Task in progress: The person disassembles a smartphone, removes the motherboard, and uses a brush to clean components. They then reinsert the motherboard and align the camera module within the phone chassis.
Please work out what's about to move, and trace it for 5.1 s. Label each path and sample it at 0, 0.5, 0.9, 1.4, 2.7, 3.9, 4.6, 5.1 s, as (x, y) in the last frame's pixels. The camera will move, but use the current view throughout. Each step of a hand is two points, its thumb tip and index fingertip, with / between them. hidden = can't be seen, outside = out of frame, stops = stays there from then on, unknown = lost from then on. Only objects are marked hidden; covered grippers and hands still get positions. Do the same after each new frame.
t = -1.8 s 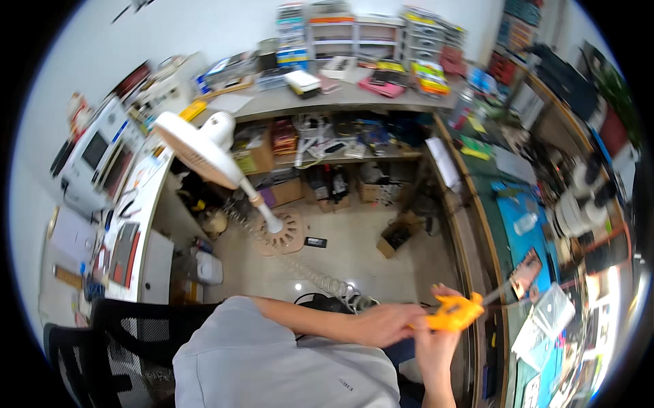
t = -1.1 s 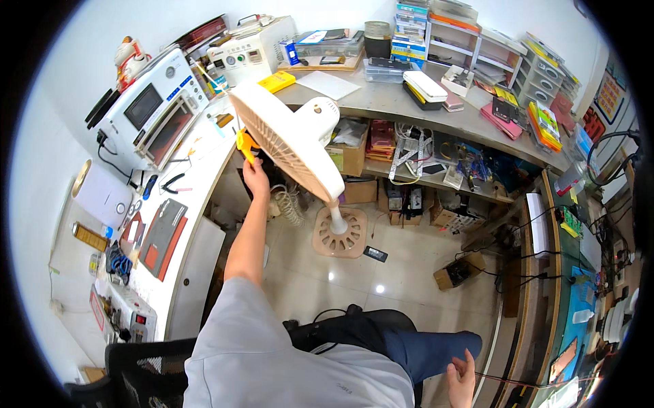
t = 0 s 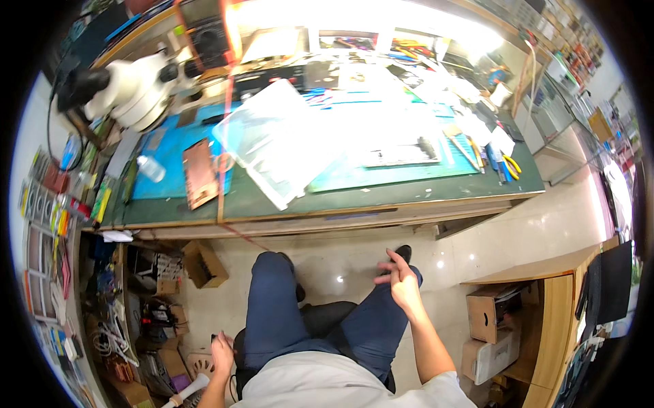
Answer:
left hand: (220, 331)/(229, 339) (338, 222)/(350, 203) (355, 182)/(354, 149) (357, 185)/(354, 149) (357, 187)/(356, 151) (379, 197)/(381, 181) (373, 194)/(378, 183) (372, 193)/(378, 181)
right hand: (393, 270)/(385, 257) (462, 200)/(463, 184) (420, 187)/(421, 157) (406, 166)/(396, 145) (409, 173)/(391, 128) stops

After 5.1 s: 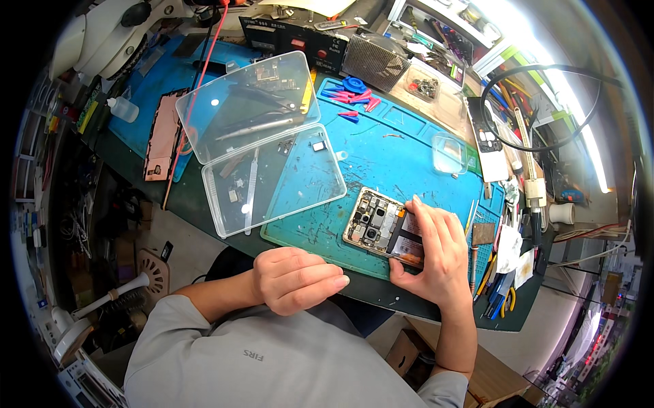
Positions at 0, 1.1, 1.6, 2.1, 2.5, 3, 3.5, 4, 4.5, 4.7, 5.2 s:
opened Vivo smartphone: (392, 230) (394, 229) (395, 231) (406, 225) (397, 230) (416, 190) (422, 183) (400, 230) stops
left hand: (328, 274)/(338, 277) (330, 272)/(336, 273) (323, 265)/(337, 270) (323, 260)/(339, 264) (327, 261)/(344, 263) (325, 259)/(344, 261) (325, 257)/(343, 258) (324, 258)/(342, 260) (328, 262)/(344, 266) stops
right hand: (399, 256)/(414, 200) (398, 257)/(413, 200) (410, 271)/(428, 227) (429, 249)/(430, 227) (419, 252)/(429, 221) (459, 196)/(450, 190) (461, 176)/(442, 172) (408, 262)/(416, 244) (453, 238)/(456, 226) (498, 162)/(510, 152) (477, 143)/(501, 135)

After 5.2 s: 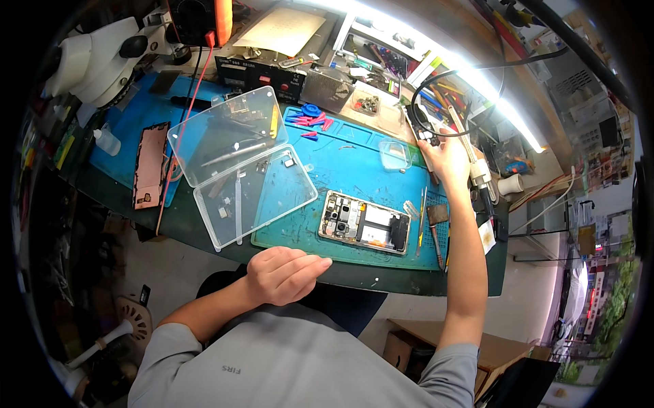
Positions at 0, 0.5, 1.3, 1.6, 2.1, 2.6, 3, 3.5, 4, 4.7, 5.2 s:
thin yellow-handled brush tool: hidden hidden hidden hidden hidden (468, 233) (457, 293) (371, 281) (370, 277) (367, 272) (367, 267)
left hand: (310, 262)/(325, 259) (313, 298)/(320, 271) (277, 267)/(291, 262) (269, 271)/(279, 265) (280, 265)/(295, 258) (289, 267)/(304, 263) (290, 274)/(302, 272) (292, 276)/(306, 269) (306, 286)/(305, 280) stops
right hand: (419, 143)/(440, 132) (467, 203)/(467, 195) (446, 255)/(454, 249) (459, 236)/(465, 233) (456, 233)/(462, 237) (464, 248)/(469, 253) (462, 295)/(461, 291) (356, 278)/(365, 260) (361, 273)/(365, 260) (358, 267)/(363, 252) (355, 260)/(362, 241)

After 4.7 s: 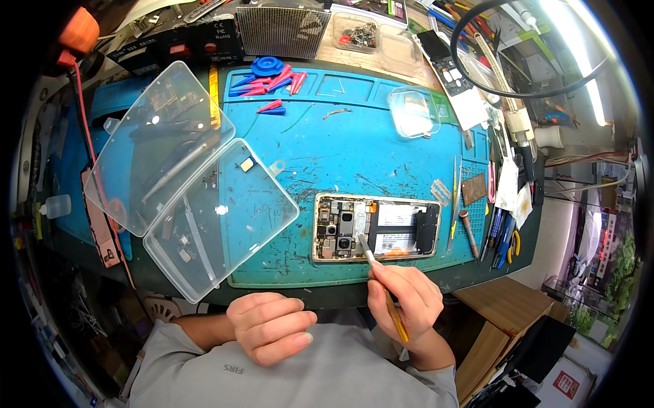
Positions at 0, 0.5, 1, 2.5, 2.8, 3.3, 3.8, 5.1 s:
thin yellow-handled brush tool: (384, 289) (384, 285) (386, 276) (375, 280) (369, 277) (371, 281) (379, 289) (499, 244)
left hand: (310, 324)/(301, 332) (306, 325)/(301, 334) (306, 326)/(299, 335) (307, 325)/(301, 331) (308, 324)/(300, 331) (306, 323)/(300, 328) (307, 324)/(301, 326) (440, 98)/(426, 64)
right hand: (372, 279)/(377, 264) (368, 270)/(375, 253) (371, 266)/(380, 252) (367, 262)/(368, 253) (367, 264)/(362, 254) (370, 269)/(363, 258) (370, 270)/(371, 259) (493, 238)/(504, 219)

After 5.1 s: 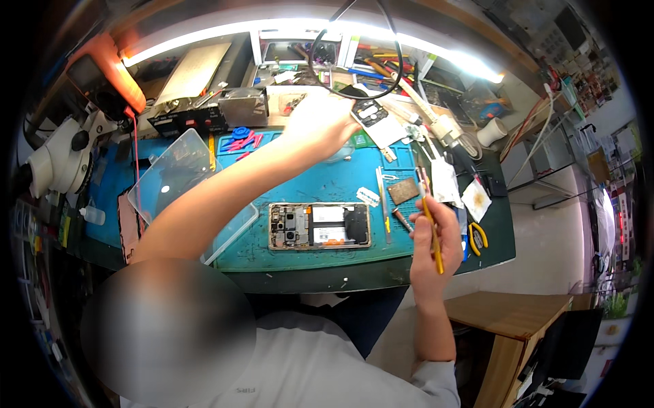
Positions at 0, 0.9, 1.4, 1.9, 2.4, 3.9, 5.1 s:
thin yellow-handled brush tool: (431, 224) (455, 261) (451, 263) (450, 269) (357, 312) (333, 319) (353, 314)
black motherboard cover with camera cutouts: (366, 109) (366, 111) (364, 105) (382, 126) (323, 275) (315, 286) (317, 287)
left hand: (357, 132)/(344, 111) (360, 129)/(359, 96) (361, 125)/(353, 91) (370, 107)/(368, 110) (300, 268)/(305, 254) (296, 286)/(302, 274) (295, 286)/(300, 274)
right hand: (422, 220)/(428, 202) (448, 255)/(454, 240) (447, 256)/(452, 241) (442, 263)/(450, 247) (342, 308)/(349, 297) (332, 315)/(326, 309) (350, 311)/(341, 301)

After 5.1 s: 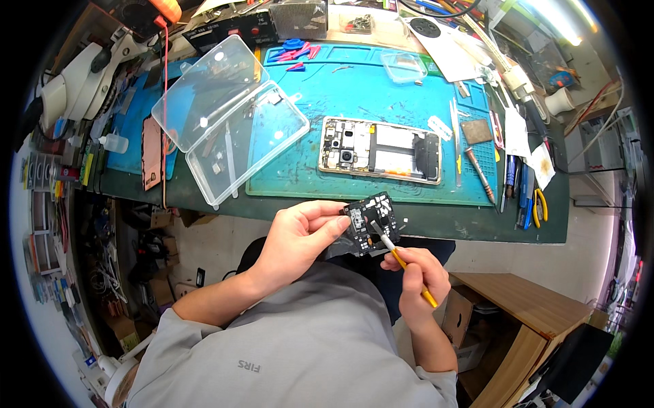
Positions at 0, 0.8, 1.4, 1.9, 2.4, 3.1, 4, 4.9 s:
black motherboard cover with camera cutouts: (369, 225) (385, 228) (392, 238) (390, 231) (398, 166) (355, 156) stops
left hand: (343, 221)/(348, 208) (353, 231)/(364, 218) (360, 225)/(385, 218) (362, 268)/(356, 197) (282, 175)/(266, 132) (318, 189)/(309, 139) (335, 199)/(331, 159) (336, 185)/(331, 131)
right hand: (402, 261)/(394, 247) (513, 185)/(518, 162) (378, 299)/(405, 192) (391, 261)/(406, 201) (395, 199)/(402, 144) (367, 187)/(362, 133) (366, 189)/(359, 136) (364, 189)/(357, 136)

